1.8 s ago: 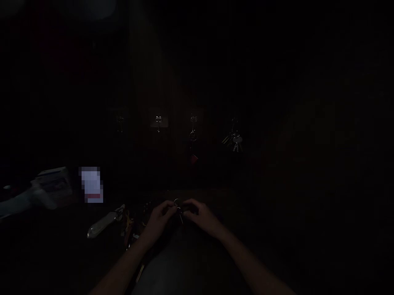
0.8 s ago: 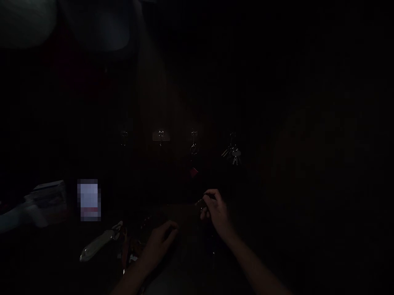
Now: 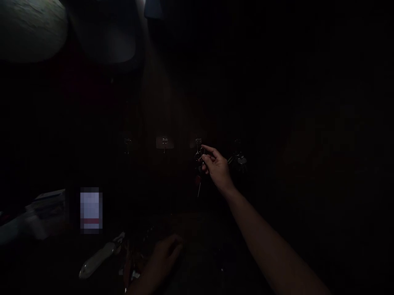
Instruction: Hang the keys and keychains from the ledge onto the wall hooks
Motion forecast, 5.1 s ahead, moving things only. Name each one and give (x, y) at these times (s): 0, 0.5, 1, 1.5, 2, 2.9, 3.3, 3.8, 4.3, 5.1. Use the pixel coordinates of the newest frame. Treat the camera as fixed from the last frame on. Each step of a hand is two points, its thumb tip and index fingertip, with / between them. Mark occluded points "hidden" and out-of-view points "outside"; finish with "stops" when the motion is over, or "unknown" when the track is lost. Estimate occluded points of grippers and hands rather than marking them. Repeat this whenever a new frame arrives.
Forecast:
blue keychain: (222, 261) (222, 261) (222, 261) (222, 261) (222, 261) (196, 255) (194, 253) (191, 251) (201, 246) (207, 173)
left hand: (183, 244)/(186, 249) (183, 243)/(186, 249) (183, 246)/(187, 251) (185, 249)/(187, 252) (185, 249)/(188, 252) (189, 257)/(192, 244) (190, 253)/(194, 248) (189, 245)/(191, 246) (186, 242)/(185, 255) (182, 243)/(180, 258)
right hand: (203, 155)/(201, 146) (201, 160)/(203, 156) (203, 183)/(202, 178) (220, 216)/(215, 212) (222, 242)/(217, 239) (199, 244)/(199, 245) (196, 244)/(196, 243) (194, 250)/(194, 249) (203, 236)/(202, 239) (209, 158)/(208, 159)

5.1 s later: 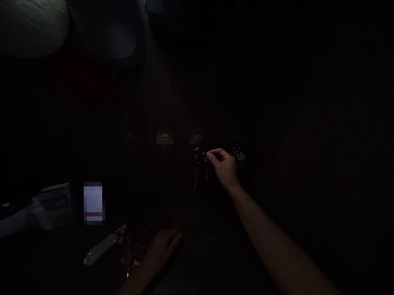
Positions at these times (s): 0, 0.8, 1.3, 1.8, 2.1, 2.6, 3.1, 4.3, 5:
blue keychain: (206, 168) (198, 164) stops
beaded cord keychain: (148, 229) (148, 229) (148, 229) (152, 231) (155, 232) (160, 235) (183, 240) (211, 231) (214, 234)
left hand: (181, 234)/(179, 248) (181, 234)/(181, 246) (181, 235)/(180, 248) (171, 230)/(174, 234) (146, 217)/(149, 213) (164, 230)/(165, 226) (183, 238)/(186, 232) (139, 244)/(139, 234) (139, 223)/(146, 215)
right hand: (208, 153)/(207, 155) (202, 159)/(202, 154) (202, 198)/(200, 194) (195, 230)/(191, 230) (196, 231)/(192, 232) (196, 232)/(191, 233) (188, 233)/(184, 235) (205, 224)/(202, 219) (192, 233)/(185, 230)

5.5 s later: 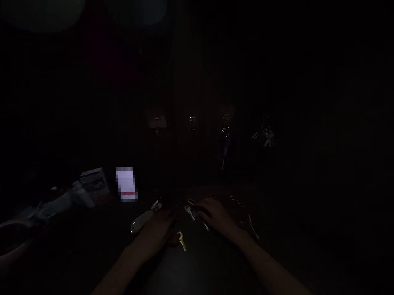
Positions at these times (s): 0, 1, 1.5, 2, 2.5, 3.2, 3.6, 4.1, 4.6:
key on a dark loop: hidden hidden hidden hidden (184, 214) (186, 190) (193, 153) (194, 146) (193, 144)
keychain with yellow loop: (195, 205) (201, 199) stops
left hand: (173, 230)/(186, 215) (168, 215)/(172, 206) (167, 219)/(177, 202) (173, 220)/(179, 214) (182, 219)/(185, 209) (187, 178)/(186, 175) (194, 142)/(192, 141) (195, 135)/(194, 137) (194, 146)/(193, 146)
right hand: (199, 211)/(193, 207) (207, 203)/(202, 203) (196, 210)/(190, 211) (182, 219)/(179, 216) (187, 211)/(186, 212) (214, 184)/(212, 185) (209, 188)/(207, 190) stops

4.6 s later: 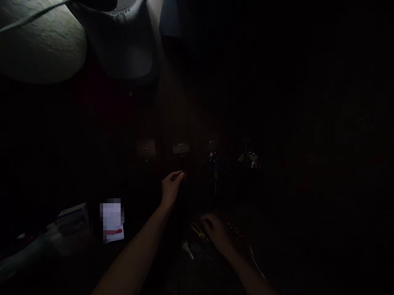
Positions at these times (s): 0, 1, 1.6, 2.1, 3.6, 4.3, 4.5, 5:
silver key with red cord: (187, 249) (187, 249) (187, 249) (185, 249) (180, 166) (178, 176) (179, 168) (179, 168)
left hand: (184, 173)/(184, 173) (162, 245)/(167, 238) (184, 278)/(189, 256) (180, 275)/(186, 263) (174, 262)/(177, 251) (174, 261)/(177, 251) (174, 261)/(176, 250) (172, 257)/(179, 251)
right hand: (203, 220)/(200, 223) (202, 221)/(200, 223) (202, 221)/(198, 222) (182, 242)/(181, 245) (184, 153)/(185, 155) (182, 168)/(183, 170) (183, 173)/(183, 174) (195, 203)/(193, 202)

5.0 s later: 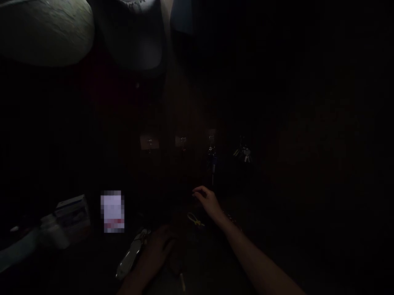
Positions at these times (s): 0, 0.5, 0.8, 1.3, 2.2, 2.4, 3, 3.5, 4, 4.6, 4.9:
keychain with yellow loop: (195, 220) (195, 220) (195, 220) (194, 215) (189, 224) (183, 223) (189, 224) (189, 222) (189, 214) (190, 161) (186, 159)
left hand: (174, 241)/(181, 236) (174, 241)/(181, 237) (172, 238)/(178, 234) (170, 231)/(174, 224) (181, 234)/(185, 229) (177, 231)/(179, 228) (181, 231)/(185, 223) (182, 235)/(180, 220) (177, 233)/(178, 222) (173, 232)/(177, 224) (173, 231)/(178, 224)
right hand: (195, 192)/(193, 192) (206, 214)/(202, 215) (200, 218)/(198, 220) (195, 216)/(196, 218) (188, 217)/(189, 218) (189, 215)/(190, 217) (193, 215)/(191, 209) (195, 211)/(194, 207) (189, 199)/(188, 199) (188, 148)/(184, 147) (184, 146)/(181, 146)

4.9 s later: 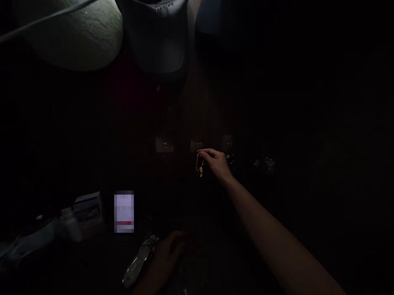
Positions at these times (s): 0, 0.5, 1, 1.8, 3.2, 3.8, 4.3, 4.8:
red strap with buckle and brass key: (187, 285) (187, 285) (187, 285) (187, 285) (187, 285) (188, 271) (193, 256) (196, 256)
left hand: (183, 242)/(188, 235) (184, 244)/(187, 236) (184, 246)/(187, 238) (185, 247)/(189, 244) (178, 244)/(182, 231) (180, 247)/(186, 236) (192, 249)/(197, 241) (196, 250)/(196, 247)
right hand: (200, 152)/(197, 152) (202, 159)/(197, 156) (198, 157)/(198, 157) (219, 194)/(214, 190) (202, 252)/(195, 242) (198, 254)/(196, 249) (202, 234)/(207, 238) (203, 234)/(202, 232)

